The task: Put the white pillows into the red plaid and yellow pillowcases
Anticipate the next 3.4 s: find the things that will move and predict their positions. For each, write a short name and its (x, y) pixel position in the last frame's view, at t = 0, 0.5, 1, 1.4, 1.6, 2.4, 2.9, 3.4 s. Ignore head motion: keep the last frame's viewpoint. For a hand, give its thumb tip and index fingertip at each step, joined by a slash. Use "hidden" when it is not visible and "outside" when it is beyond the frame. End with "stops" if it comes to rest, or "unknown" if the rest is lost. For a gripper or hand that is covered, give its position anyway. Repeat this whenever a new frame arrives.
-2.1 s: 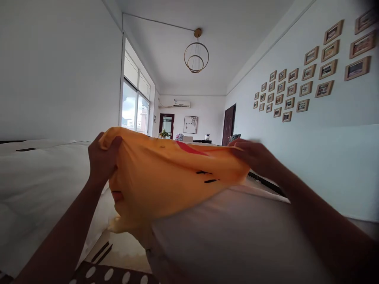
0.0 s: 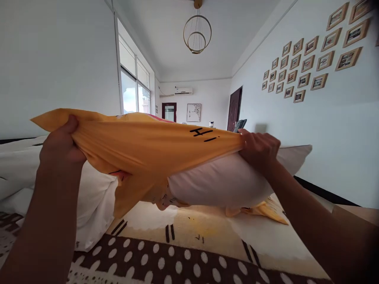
yellow rabbit-print pillowcase: (145, 154) (142, 192) (148, 206) (152, 210) (151, 210) (154, 214) (153, 223) (171, 241)
white pillow: (225, 181) (226, 223) (220, 223) (221, 225) (227, 225) (229, 231) (240, 213) (249, 228)
right hand: (245, 139)/(239, 133) (216, 165)/(215, 164) (197, 187)/(198, 189) (195, 196)/(194, 200) (193, 196)/(191, 199) outside/(214, 264) (209, 227)/(210, 233) (222, 250)/(214, 256)

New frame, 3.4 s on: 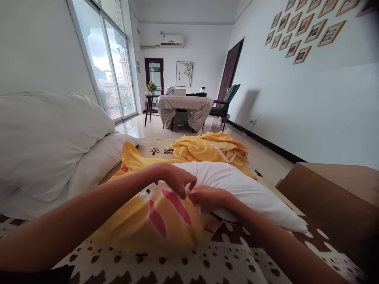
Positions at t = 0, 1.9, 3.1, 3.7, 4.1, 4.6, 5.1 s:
yellow rabbit-print pillowcase: (151, 207) (141, 193) (139, 198) stops
white pillow: (228, 188) (212, 204) (191, 178) stops
left hand: (184, 198)/(191, 193) (111, 155)/(115, 162) (124, 179)/(115, 188) (116, 173)/(115, 183) (111, 171)/(110, 176) (108, 182)/(106, 188) (100, 205)/(99, 212)
right hand: (201, 207)/(193, 212) (196, 270)/(187, 267) (175, 200)/(173, 202) (174, 209)/(171, 209) (179, 229)/(171, 228) (187, 229)/(179, 221) (190, 241)/(177, 229)

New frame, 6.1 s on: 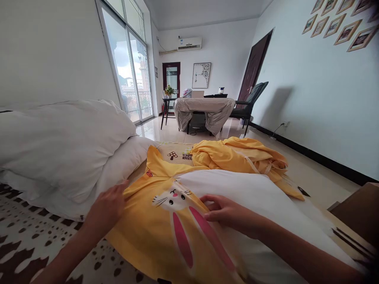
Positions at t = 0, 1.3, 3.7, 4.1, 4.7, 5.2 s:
yellow rabbit-print pillowcase: (166, 217) (163, 197) (172, 195) (175, 189) (179, 186) (188, 191)
white pillow: (249, 213) (245, 210) hidden hidden outside outside
left hand: (123, 198)/(129, 185) (228, 217)/(218, 215) (223, 137)/(213, 143) (212, 107)/(199, 116) (211, 101)/(198, 109) (227, 122)/(215, 130)
right hand: (202, 216)/(195, 206) (218, 173)/(222, 175) (238, 233)/(213, 205) (265, 190)/(248, 173) (246, 164)/(236, 157) (285, 192)/(280, 188)

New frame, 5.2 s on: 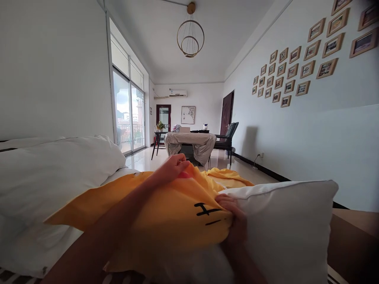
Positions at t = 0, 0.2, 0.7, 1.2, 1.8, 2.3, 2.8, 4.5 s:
yellow rabbit-print pillowcase: (163, 215) (160, 220) (159, 221) (151, 210) (156, 214) (148, 208) stops
white pillow: (261, 233) (267, 234) (257, 226) (243, 220) (239, 223) (230, 220) (218, 221) (244, 222)
left hand: (190, 162)/(183, 167) (193, 165)/(185, 170) (181, 178)/(179, 174) unknown
right hand: (226, 211)/(221, 207) (218, 220)/(214, 215) (218, 211)/(210, 206) (198, 209)/(187, 206) (176, 223)/(175, 222) (195, 186)/(189, 183) (203, 175)/(202, 173) (188, 247)/(184, 249)

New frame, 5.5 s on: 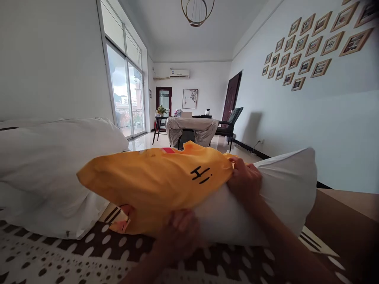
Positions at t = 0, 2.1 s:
yellow rabbit-print pillowcase: (160, 185) (171, 181)
white pillow: (249, 205) (174, 226)
left hand: (196, 233)/(198, 221) (144, 209)/(140, 207)
right hand: (232, 168)/(227, 160) (200, 195)/(202, 196)

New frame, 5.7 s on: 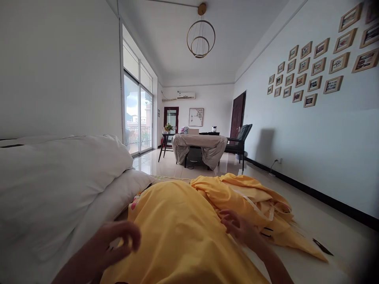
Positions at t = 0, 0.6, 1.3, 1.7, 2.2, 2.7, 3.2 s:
yellow rabbit-print pillowcase: (178, 233) (177, 228) (175, 230) (178, 224) (171, 227) (174, 225) (178, 221)
left hand: (143, 226)/(145, 224) (148, 222)/(138, 229) (144, 235)/(136, 240) (132, 254)/(123, 259) (137, 248)/(129, 256) (163, 235)/(169, 229) (161, 225)/(160, 238)
right hand: (222, 222)/(218, 218) (215, 224)/(225, 234) (215, 242)/(232, 248) (231, 244)/(247, 249) (202, 221)/(201, 228) (214, 217)/(212, 224) (207, 230)/(202, 226)

